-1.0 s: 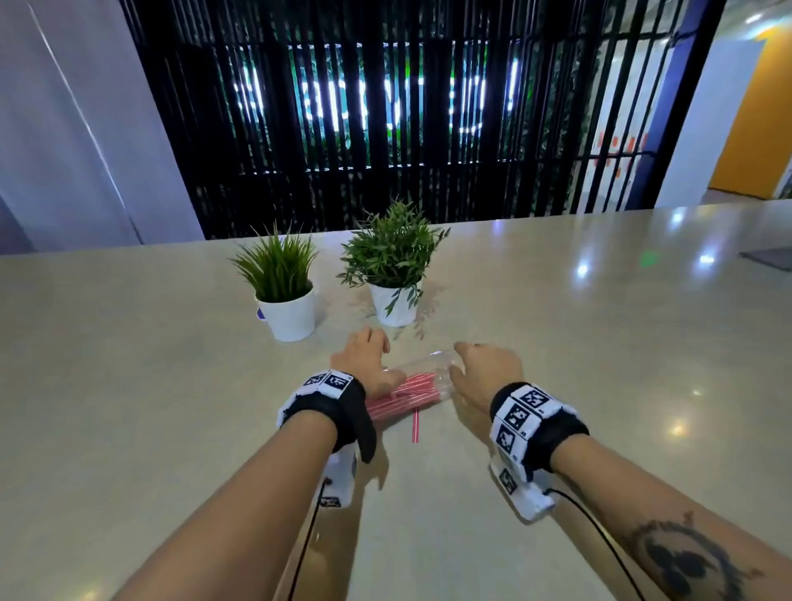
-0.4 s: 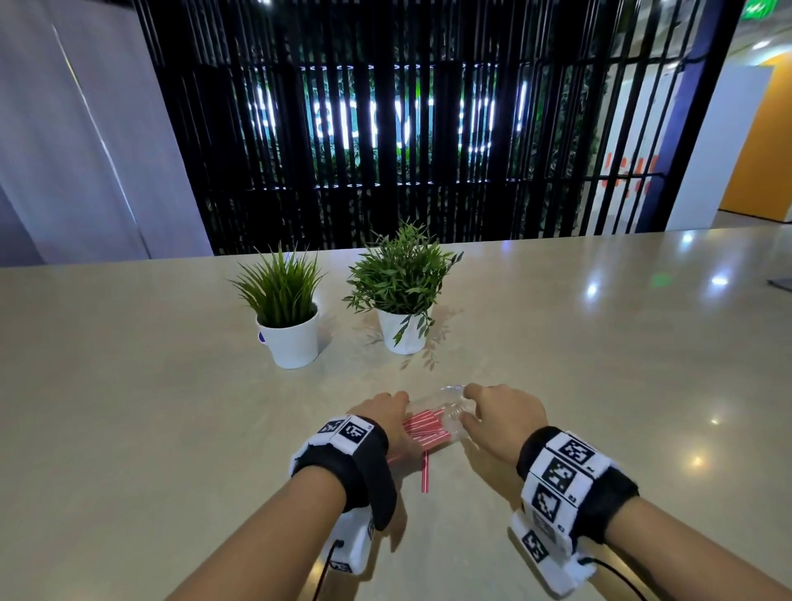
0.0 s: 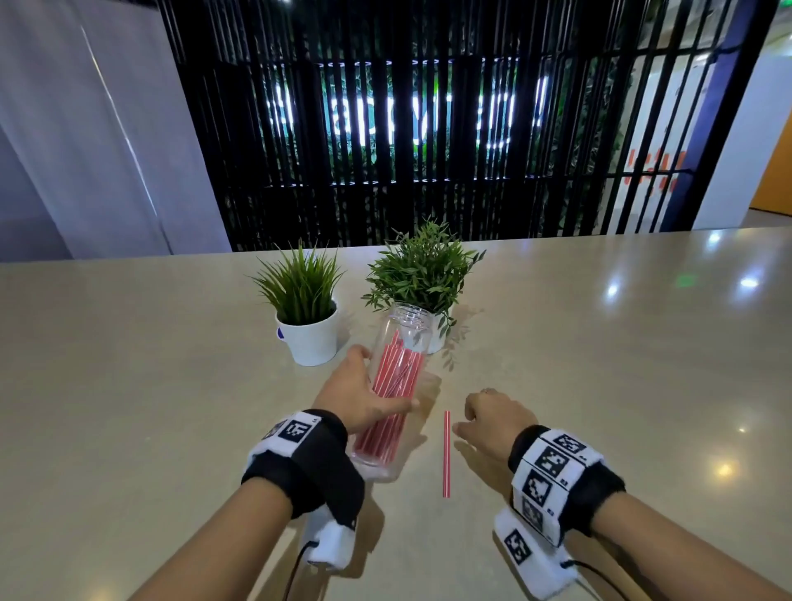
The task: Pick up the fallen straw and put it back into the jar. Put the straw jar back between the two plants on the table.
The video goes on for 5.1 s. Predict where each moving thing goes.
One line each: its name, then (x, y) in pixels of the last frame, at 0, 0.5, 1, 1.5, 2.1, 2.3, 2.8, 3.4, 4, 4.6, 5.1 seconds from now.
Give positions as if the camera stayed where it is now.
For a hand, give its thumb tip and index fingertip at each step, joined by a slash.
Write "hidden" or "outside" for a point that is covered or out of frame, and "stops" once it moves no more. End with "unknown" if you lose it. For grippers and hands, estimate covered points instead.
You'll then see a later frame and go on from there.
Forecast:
transparent jar of red straws: (392, 390) (375, 394) (369, 410) (373, 406) (379, 399) (380, 396) (372, 386) (386, 414) (358, 310) (365, 327) (366, 327)
single red straw: (447, 454) (447, 481) (433, 427) (414, 257) (404, 249) (393, 307) hidden hidden hidden hidden hidden
left hand: (420, 398)/(377, 352) (406, 394)/(364, 359) (408, 410)/(361, 367) (401, 419)/(382, 368) (398, 416)/(376, 355) (397, 414)/(376, 353) (392, 402)/(364, 339) (410, 437)/(380, 362) (363, 325)/(345, 284) (367, 359)/(353, 310) (365, 339)/(329, 304)
right hand: (455, 422)/(471, 426) (448, 433)/(449, 429) (449, 433)/(452, 439) (416, 240)/(426, 212) (403, 239)/(403, 183) (388, 265)/(381, 244) (431, 293)/(440, 309) (387, 469)/(403, 411) (367, 333)/(369, 311) (371, 355)/(372, 338) (378, 355)/(388, 326)

